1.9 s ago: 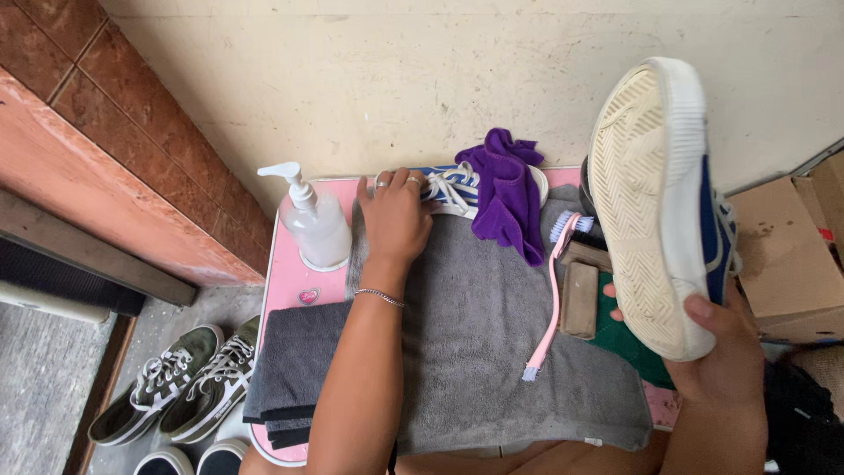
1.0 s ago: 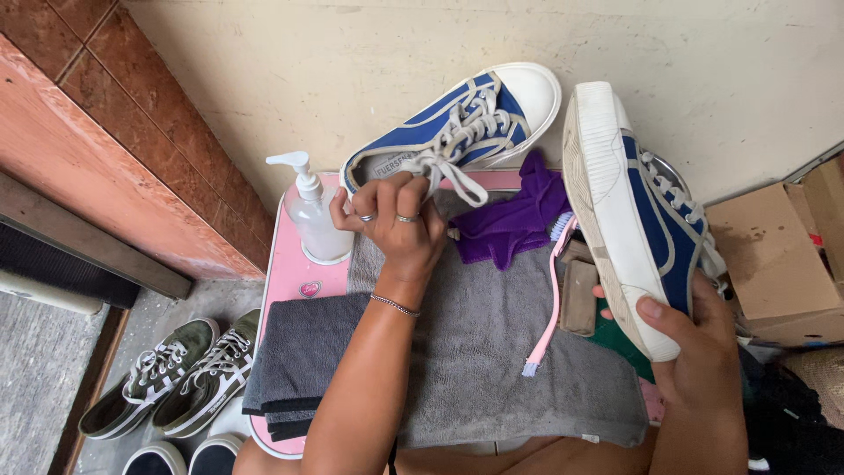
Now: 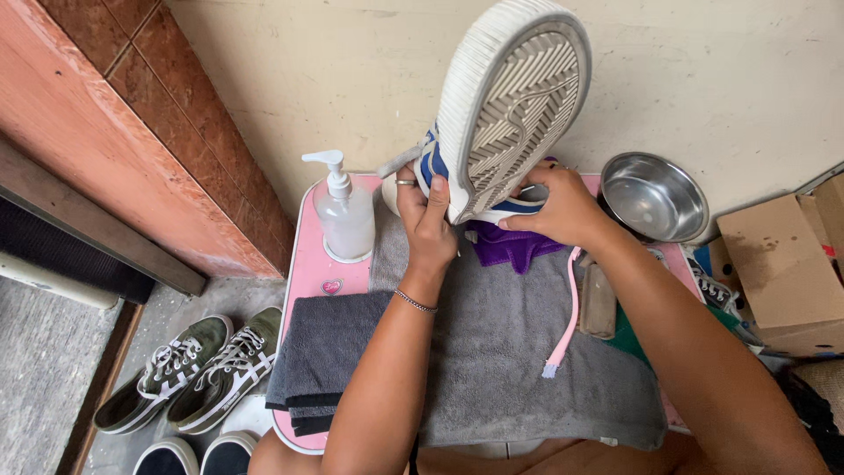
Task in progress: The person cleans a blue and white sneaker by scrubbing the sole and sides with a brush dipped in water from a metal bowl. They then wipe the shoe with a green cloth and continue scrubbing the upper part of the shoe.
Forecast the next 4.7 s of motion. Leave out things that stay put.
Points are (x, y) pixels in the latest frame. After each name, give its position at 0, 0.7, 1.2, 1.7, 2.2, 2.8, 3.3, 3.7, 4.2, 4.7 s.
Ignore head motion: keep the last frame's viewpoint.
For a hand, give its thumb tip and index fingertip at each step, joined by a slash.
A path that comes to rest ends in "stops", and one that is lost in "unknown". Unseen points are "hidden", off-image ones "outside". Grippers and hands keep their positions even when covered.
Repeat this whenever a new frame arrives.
blue and white sneaker: (504, 112) (569, 217) (518, 271) (505, 286) (509, 285) (516, 281) (516, 282) (514, 284) (525, 295) (527, 295)
wooden brush with black bristles: (627, 244) (627, 244) (627, 244) (627, 244) (627, 244) (628, 252) (705, 231) (684, 286) (724, 252) (647, 175)
left hand: (437, 174)/(435, 158) (495, 192)/(504, 201) (454, 185)/(509, 186) (500, 210)/(527, 226) (491, 207)/(519, 216) (499, 207)/(522, 221) (499, 208)/(523, 222) (498, 208)/(523, 219) (504, 220)/(528, 235) (509, 208)/(538, 223)
right hand: (503, 222)/(511, 193) (598, 259)/(616, 205) (551, 303)/(539, 258) (621, 302)/(618, 255) (596, 336)/(598, 252) (619, 286)/(646, 256) (690, 266)/(757, 230) (672, 293)/(652, 268) (679, 300)/(715, 229) (620, 173)/(669, 181)

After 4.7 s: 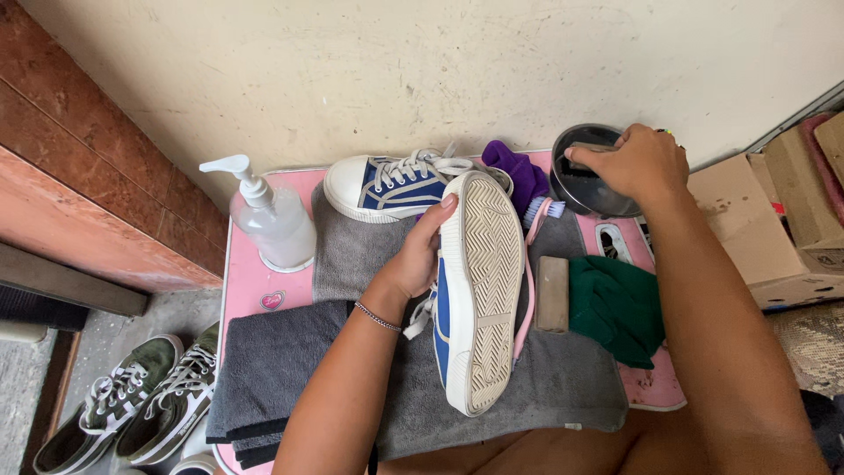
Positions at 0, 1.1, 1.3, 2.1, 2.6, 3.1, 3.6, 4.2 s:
blue and white sneaker: (479, 290) (476, 305) (477, 304) (477, 306) (471, 328) (476, 326) (468, 319) (462, 270)
wooden brush with black bristles: (589, 156) (606, 165) (610, 162) (629, 174) (518, 243) (507, 238) (510, 254) (510, 246)
left hand: (452, 200)/(486, 212) (458, 203)/(501, 226) (457, 202)/(500, 224) (455, 199)/(499, 216) (486, 217)/(528, 243) (484, 216)/(524, 231) (468, 207)/(515, 223) (402, 190)/(447, 181)
right hand: (567, 150)/(618, 153) (580, 174)/(620, 146) (583, 172)/(624, 141) (630, 183)/(676, 149) (506, 270)/(553, 207) (499, 274)/(537, 207) (503, 295)/(553, 228) (497, 272)/(549, 214)

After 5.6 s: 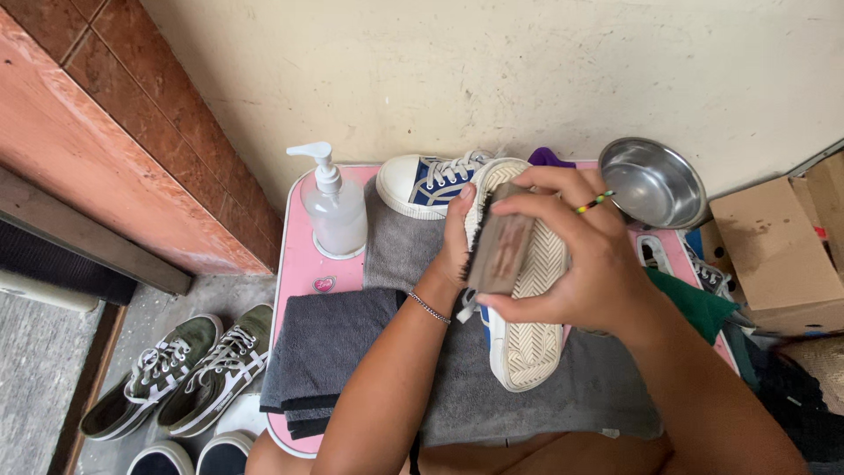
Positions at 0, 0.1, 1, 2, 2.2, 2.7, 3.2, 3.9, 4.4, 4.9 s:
wooden brush with black bristles: (501, 241) (544, 197) (676, 171) (692, 136) (688, 141) (652, 176) (527, 230) (552, 183) (520, 286) (570, 245)
left hand: (470, 187)/(533, 185) (476, 187)/(531, 176) (469, 187)/(516, 192) (477, 185)/(526, 188) (477, 186)/(525, 188) (482, 184)/(530, 185) (484, 184)/(534, 189) (495, 192)/(538, 213) (490, 190)/(538, 207) (480, 186)/(532, 188)
right hand: (481, 295)/(501, 209) (525, 233)/(565, 159) (649, 179)/(696, 150) (669, 129)/(714, 121) (666, 140)/(713, 121) (625, 203)/(691, 148) (507, 280)/(547, 196) (525, 216)/(570, 147) (500, 338)/(516, 265) (546, 282)/(586, 220)

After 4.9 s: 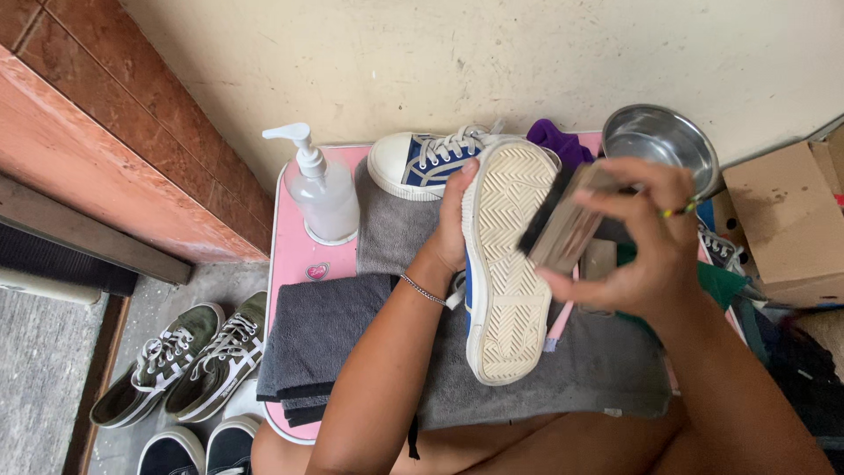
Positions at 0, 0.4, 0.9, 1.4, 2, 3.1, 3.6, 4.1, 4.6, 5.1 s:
blue and white sneaker: (508, 261) (488, 240) (495, 246) (503, 253) (499, 251) (501, 253) (499, 253) (506, 255) (508, 256) (504, 250)
wooden brush with black bristles: (567, 222) (550, 211) (498, 241) (510, 102) (536, 221) (552, 179) (548, 235) (538, 138) (481, 174) (509, 313)
left hand: (473, 161)/(529, 160) (432, 152)/(492, 136) (443, 152)/(502, 153) (452, 158)/(498, 164) (452, 157)/(501, 153) (454, 156)/(505, 151) (447, 155)/(502, 147) (459, 157)/(503, 162) (459, 156)/(503, 143) (455, 154)/(507, 154)
right hand: (543, 261)/(584, 194) (513, 253)/(564, 188) (480, 287)/(488, 216) (482, 133)/(517, 58) (517, 266)/(551, 193) (528, 221)/(574, 146) (518, 264)/(564, 199) (504, 169)/(548, 101) (462, 222)/(495, 128) (497, 359)/(508, 300)

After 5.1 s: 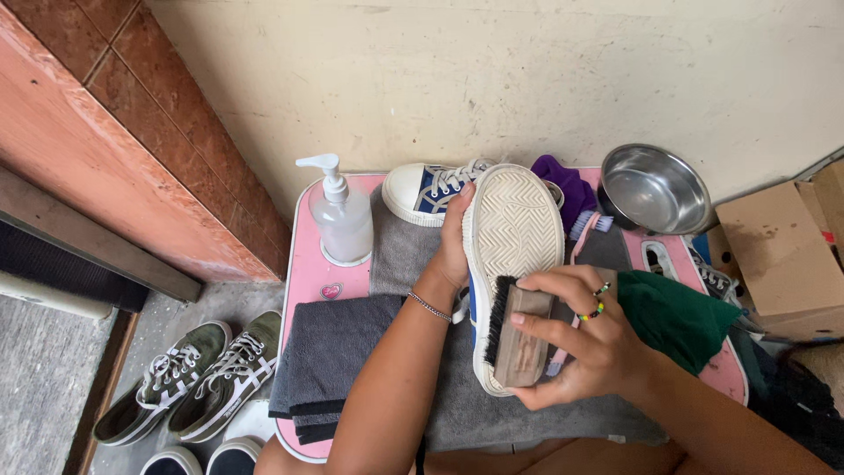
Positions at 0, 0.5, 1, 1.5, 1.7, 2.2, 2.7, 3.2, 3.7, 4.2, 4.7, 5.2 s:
wooden brush with black bristles: (520, 332) (556, 235) (535, 395) (498, 237) (507, 351) (520, 155) (539, 159) (533, 366) (560, 207) (540, 370) (495, 203) (516, 344)
left hand: (468, 183)/(516, 185) (466, 181)/(514, 176) (466, 184)/(499, 185) (466, 187)/(510, 186) (465, 185)/(511, 187) (472, 190)/(499, 208) (480, 191)/(511, 209) (464, 186)/(499, 193) (458, 183)/(501, 177) (461, 183)/(505, 184) (475, 185)/(514, 179) (469, 184)/(519, 187)
right hand: (507, 377)/(520, 319) (533, 278)/(562, 208) (529, 430)/(530, 392) (486, 282)/(494, 216) (497, 399)/(493, 341) (496, 189)/(530, 126) (521, 193)/(548, 126) (517, 410)/(536, 355) (528, 245)/(566, 181) (529, 411)/(539, 360) (479, 246)/(498, 174) (509, 383)/(507, 334)

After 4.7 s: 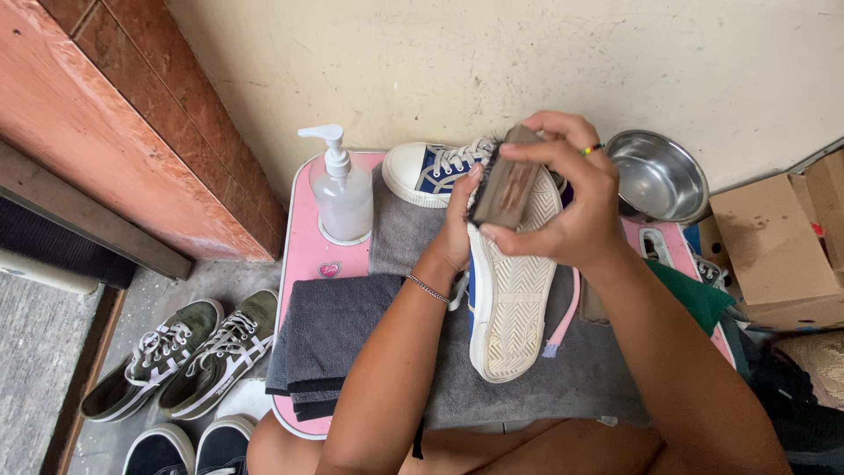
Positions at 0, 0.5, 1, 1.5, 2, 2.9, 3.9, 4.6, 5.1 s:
blue and white sneaker: (512, 269) (511, 257) (503, 255) (494, 251) (504, 250) (501, 252) (504, 261) (508, 261) (506, 250)
wooden brush with black bristles: (504, 181) (517, 324) (532, 281) (698, 159) (594, 186) (561, 266) (516, 172) (509, 130) (504, 352)
left hand: (480, 165)/(518, 160) (473, 164)/(523, 168) (462, 163)/(510, 164) (448, 157)/(506, 149) (460, 159)/(507, 156) (458, 159)/(500, 157) (464, 164)/(514, 148) (464, 173)/(492, 173) (464, 156)/(516, 156)
right hand: (485, 224)/(508, 150) (508, 364)/(510, 314) (509, 319)/(530, 261) (678, 170)/(722, 134) (565, 232)/(618, 161) (545, 308)/(561, 241) (494, 221)/(514, 135) (481, 174)/(512, 93) (486, 398)/(494, 340)

